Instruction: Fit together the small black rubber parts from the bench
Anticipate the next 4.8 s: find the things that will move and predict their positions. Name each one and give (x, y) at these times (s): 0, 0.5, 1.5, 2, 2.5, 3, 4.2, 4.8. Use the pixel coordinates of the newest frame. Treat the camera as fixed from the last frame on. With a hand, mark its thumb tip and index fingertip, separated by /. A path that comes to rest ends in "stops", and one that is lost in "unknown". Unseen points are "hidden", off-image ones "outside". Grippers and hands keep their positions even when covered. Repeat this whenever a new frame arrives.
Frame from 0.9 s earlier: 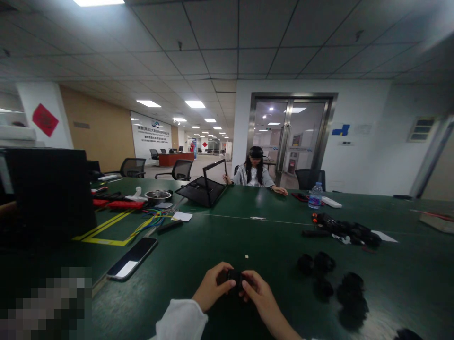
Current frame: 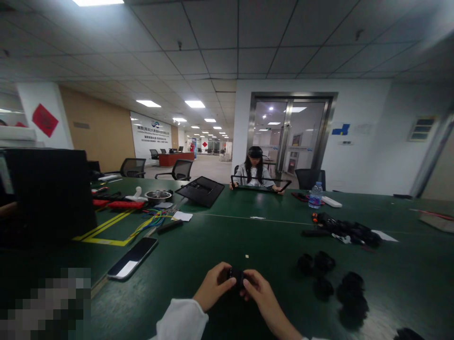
left hand: (235, 278)/(234, 272) (233, 269)/(232, 279) (236, 275)/(233, 284) (236, 275)/(233, 266) (235, 274)/(235, 269) (235, 284)/(236, 262) (238, 283)/(234, 274) (239, 285)/(235, 274)

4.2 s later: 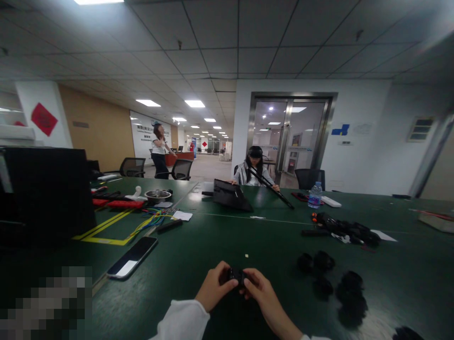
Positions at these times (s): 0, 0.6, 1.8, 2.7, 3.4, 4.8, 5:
black round rubber fitting: (239, 277) (240, 276) (238, 275) (239, 276) (242, 272) (250, 276) (248, 279)
small black rubber ring cap: (231, 275) (232, 274) (231, 273) (231, 274) (222, 265) (236, 275) (238, 277)
left hand: (238, 282)/(233, 273) (239, 284)/(235, 274) (237, 280)/(235, 269) (237, 276)/(234, 279) (223, 257)/(226, 266) (234, 276)/(238, 269) (234, 275)/(238, 268)
right hand: (246, 278)/(242, 274) (247, 277)/(242, 274) (245, 279)/(241, 274) (244, 285)/(244, 273) (248, 278)/(249, 266) (260, 270)/(246, 270) (257, 272)/(245, 273)

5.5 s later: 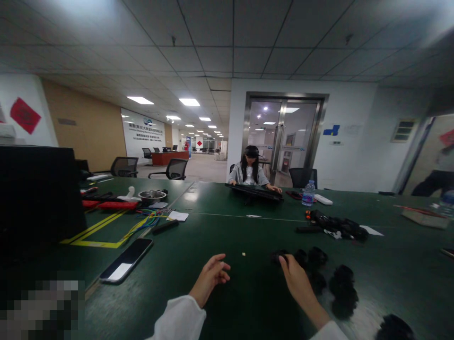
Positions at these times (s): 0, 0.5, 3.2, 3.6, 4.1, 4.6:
black round rubber fitting with cap: (394, 329) (394, 329) hidden (358, 265) (234, 273) (236, 275)
left hand: (223, 261)/(225, 256) (222, 260)/(225, 255) (222, 261)/(224, 256) (221, 261)/(225, 256) (234, 281)/(234, 264) (236, 286)/(238, 270)
right hand: (281, 257)/(279, 258) (290, 256)/(290, 260) unknown

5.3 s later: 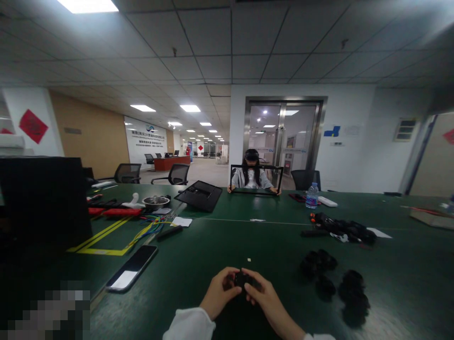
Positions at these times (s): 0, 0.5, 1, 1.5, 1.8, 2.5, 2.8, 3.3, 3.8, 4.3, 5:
left hand: (241, 289)/(240, 273) (241, 290)/(240, 276) (241, 281)/(239, 275) (241, 283)/(239, 277) (242, 291)/(241, 278) (240, 279)/(240, 277) (238, 276)/(236, 279) (240, 288)/(240, 269) (242, 287)/(239, 273) (243, 287)/(240, 281) (241, 282)/(238, 282)
right hand: (246, 284)/(243, 271) (250, 276)/(246, 271) (248, 281)/(244, 275) (248, 283)/(245, 276) (250, 278)/(247, 274) (247, 284)/(243, 279) (246, 285)/(244, 279) (249, 280)/(246, 277) (249, 280)/(246, 277) stops

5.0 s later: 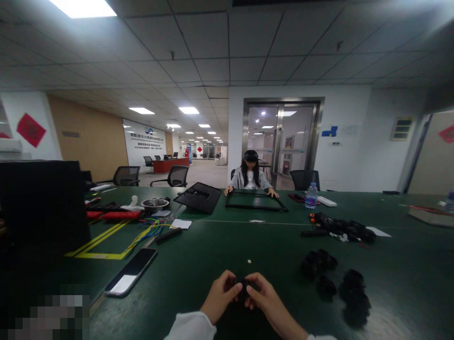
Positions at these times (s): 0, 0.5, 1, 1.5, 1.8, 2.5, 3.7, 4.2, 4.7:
left hand: (241, 284)/(238, 284) (241, 283)/(242, 281) (243, 288)/(242, 281) (244, 294)/(241, 277) (244, 293)/(242, 278) (242, 289)/(239, 275) (244, 292)/(242, 277) (245, 297)/(242, 275) (243, 288)/(241, 280)

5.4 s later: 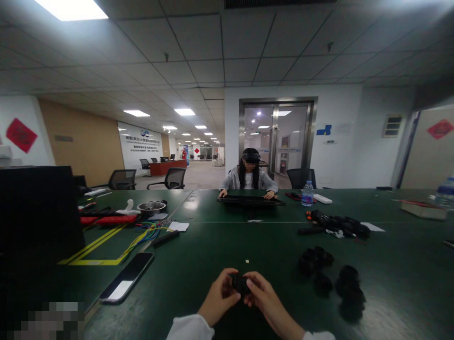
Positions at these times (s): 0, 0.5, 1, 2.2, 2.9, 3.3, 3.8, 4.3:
left hand: (241, 294)/(238, 274) (240, 289)/(237, 279) (241, 296)/(238, 275) (240, 288)/(235, 288) (239, 292)/(238, 273) (239, 285)/(238, 282) (237, 281)/(237, 284) (238, 287)/(241, 280)
right hand: (249, 279)/(244, 279) (248, 283)/(244, 279) (247, 284)/(245, 277) (248, 282)/(245, 281) (248, 281)/(244, 280) (248, 284)/(245, 281) (243, 295)/(243, 289) (244, 287)/(243, 284)

